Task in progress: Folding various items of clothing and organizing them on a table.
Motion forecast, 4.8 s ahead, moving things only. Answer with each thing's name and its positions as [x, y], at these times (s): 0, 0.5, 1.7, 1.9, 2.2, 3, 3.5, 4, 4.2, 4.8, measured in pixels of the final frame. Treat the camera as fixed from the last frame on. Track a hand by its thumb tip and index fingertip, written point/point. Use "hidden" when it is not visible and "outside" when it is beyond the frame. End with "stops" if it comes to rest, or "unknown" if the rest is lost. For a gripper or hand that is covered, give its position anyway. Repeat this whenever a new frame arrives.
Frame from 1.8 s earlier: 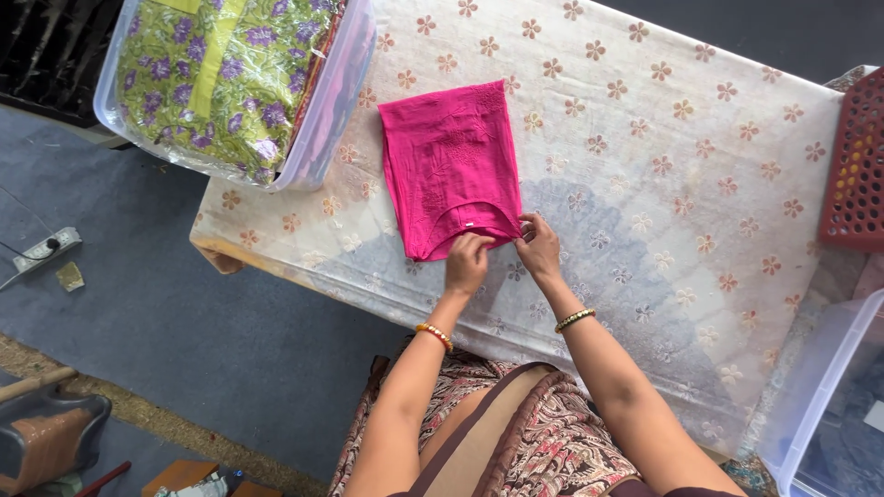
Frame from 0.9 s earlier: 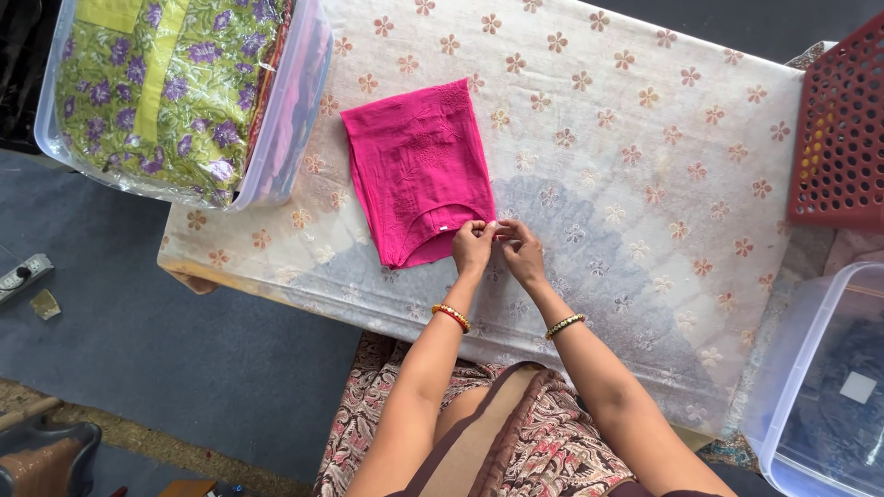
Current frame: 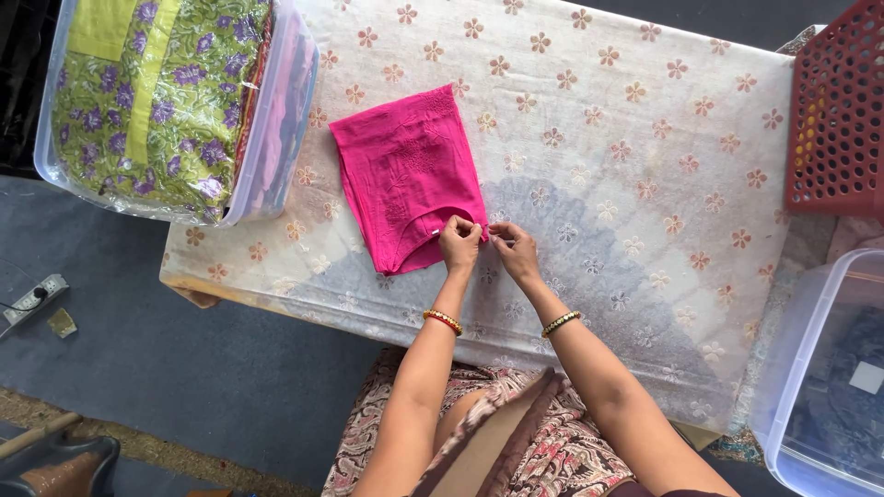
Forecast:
magenta embroidered top: [409, 177] [413, 178] [416, 182] [419, 180] stops
left hand: [477, 223]/[471, 229] [474, 226]/[464, 214] [356, 204]/[354, 210] [373, 198]/[367, 206] [364, 196]/[370, 205] [385, 187]/[385, 197] [366, 185]/[366, 197] [366, 190]/[368, 202] [376, 196]/[376, 204] [397, 231]/[372, 219]

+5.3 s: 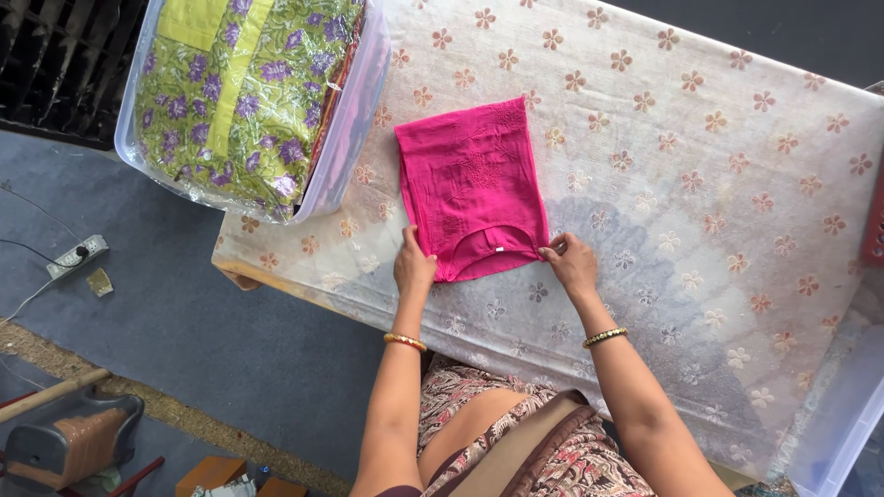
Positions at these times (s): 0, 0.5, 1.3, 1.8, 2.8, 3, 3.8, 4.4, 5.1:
left hand: [436, 258]/[414, 232] [482, 231]/[471, 198] [544, 143]/[541, 103] [479, 219]/[469, 184] [433, 257]/[422, 248] [430, 240]/[414, 223] [466, 162]/[450, 127] [466, 183]/[450, 147] [438, 222]/[407, 211]
right hand: [542, 250]/[553, 246] [497, 245]/[509, 202] [500, 238]/[510, 201] [494, 234]/[504, 196] [544, 222]/[543, 213] [569, 205]/[572, 192] [495, 161]/[508, 124] [511, 175]/[520, 136] [527, 210]/[545, 184]

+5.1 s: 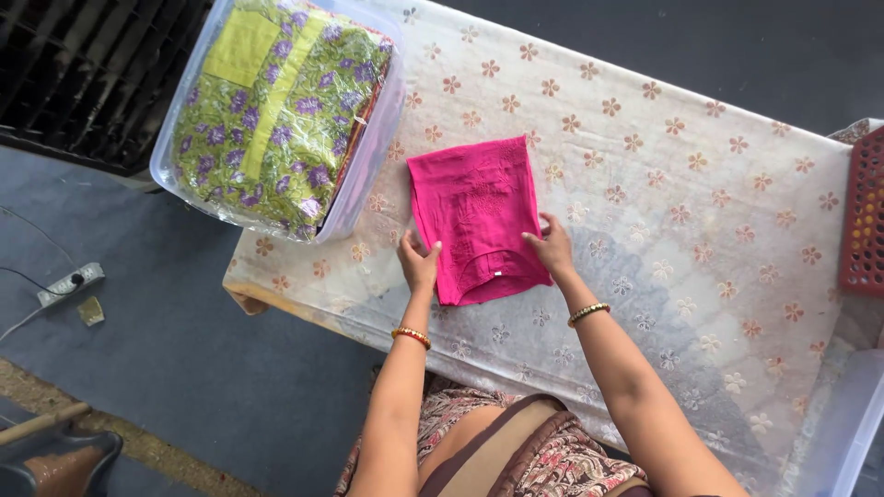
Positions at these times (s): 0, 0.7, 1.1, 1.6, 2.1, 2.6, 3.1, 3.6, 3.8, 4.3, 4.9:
magenta embroidered top: [478, 220] [476, 206] [454, 191] [445, 197] [437, 196] [445, 184] stops
empty clear plastic bin: [849, 432] [849, 432] [849, 432] [849, 432] [849, 432] [849, 432] [849, 432] [849, 432] [849, 432] outside [881, 427]
left hand: [438, 242]/[409, 231] [447, 199]/[437, 158] [401, 189]/[390, 148] [378, 214]/[370, 171] [454, 219]/[453, 193] [446, 175]/[434, 145] [493, 249]/[487, 209] [489, 283]/[482, 249] [490, 291]/[478, 259] [525, 305]/[513, 274] [507, 307]/[498, 277]
right hand: [523, 233]/[541, 211] [506, 219]/[504, 191] [467, 220]/[479, 195] [460, 252]/[474, 225] [457, 268]/[470, 246] [480, 278]/[475, 283] [477, 298]/[471, 294] [586, 354]/[584, 337] [682, 371]/[686, 358] [802, 459]/[830, 450] [854, 477]/[861, 464]

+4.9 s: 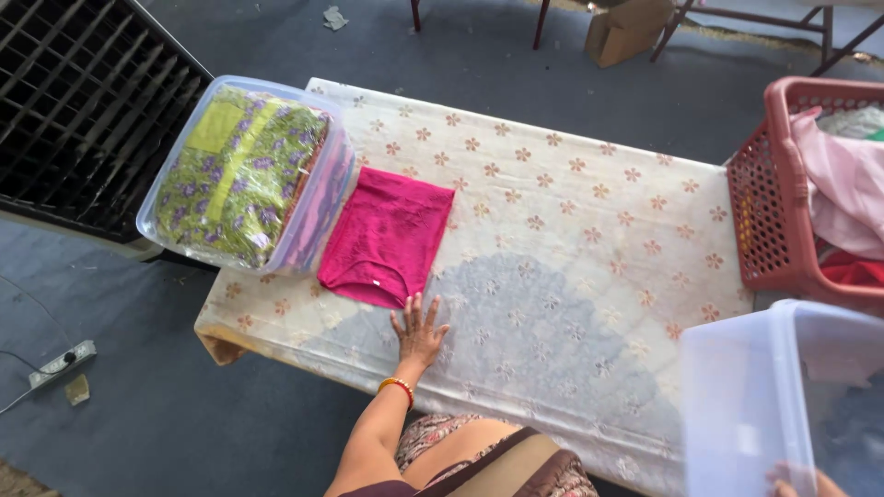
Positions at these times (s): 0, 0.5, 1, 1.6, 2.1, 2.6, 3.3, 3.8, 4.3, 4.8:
empty clear plastic bin: [801, 407] [536, 230] [389, 20] [358, 40] [362, 25] stops
light pink embroidered blouse: [847, 186] [847, 186] [847, 186] [847, 186] [847, 186] [847, 186] [847, 186] outside [842, 218] [592, 316]
left hand: [447, 324]/[436, 294] [376, 281]/[360, 260] [377, 275]/[360, 255] [374, 277]/[359, 257] [371, 276]/[357, 256] [364, 277]/[350, 255] [461, 311]/[457, 279] [465, 319]/[459, 282] [469, 315]/[464, 285] [504, 285]/[494, 261]
right hand: [793, 465]/[798, 452] [574, 266]/[573, 254] [382, 72]/[386, 70] [369, 100]/[341, 80] [387, 107]/[373, 102] [481, 264]/[474, 247] [653, 299]/[650, 294] [761, 258]/[802, 241] [620, 251]/[648, 212] [549, 306]/[553, 287]

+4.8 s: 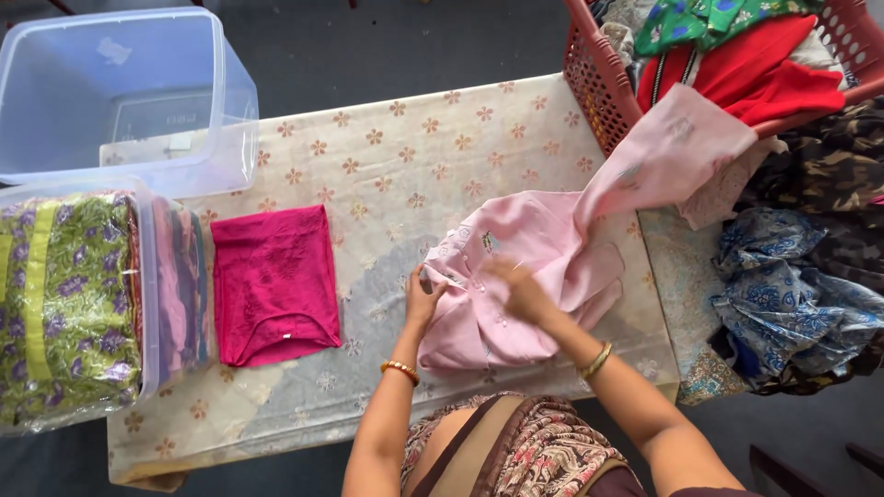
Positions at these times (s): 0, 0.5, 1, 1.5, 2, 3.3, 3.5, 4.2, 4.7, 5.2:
magenta embroidered top: [275, 284] [275, 284] [275, 284] [275, 284] [275, 284] [300, 307] [395, 320] [673, 220] [617, 251] [631, 247]
light pink embroidered blouse: [532, 276] [520, 276] [545, 214] [458, 216] stops
left hand: [443, 283]/[422, 265] [431, 280]/[428, 275] [427, 183]/[435, 172] [338, 219]/[336, 206] [266, 324]/[260, 317] [279, 318]/[282, 294] [365, 324]/[371, 296] [613, 225]/[612, 202] [585, 302]/[578, 291] [552, 293]/[552, 275]
right hand: [489, 292]/[483, 274] [551, 250]/[590, 228] [653, 197]/[672, 172] [473, 383]/[443, 362] [452, 323]/[438, 307] [344, 322]/[342, 311] [432, 327]/[425, 306] [727, 241]/[731, 231] [681, 288]/[689, 280] [651, 272]/[663, 256]

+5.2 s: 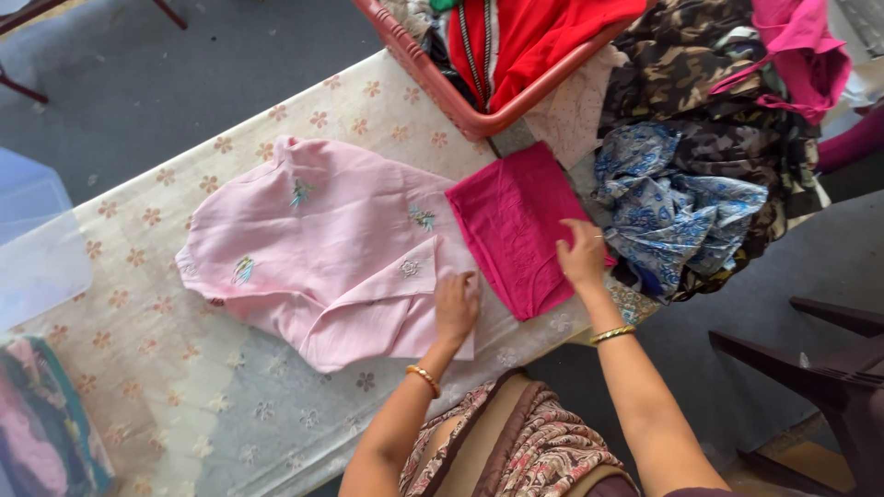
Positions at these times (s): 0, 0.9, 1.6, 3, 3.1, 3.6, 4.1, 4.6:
light pink embroidered blouse: [331, 251] [331, 279] [245, 329] [194, 310] [192, 306] [204, 304] [177, 280] [208, 270]
left hand: [475, 292]/[469, 274] [347, 397]/[352, 389] [172, 363]/[163, 346] [193, 312]/[188, 299] [231, 346]/[225, 328] [235, 401]/[236, 386] [199, 379]/[184, 366] [190, 386]/[187, 380]
right hand: [559, 241]/[563, 222] [409, 311]/[388, 285] [365, 312]/[350, 294] [303, 248]/[284, 219] [335, 296]/[311, 272] [373, 331]/[370, 321] [337, 287]/[318, 245] [369, 219]/[376, 202]

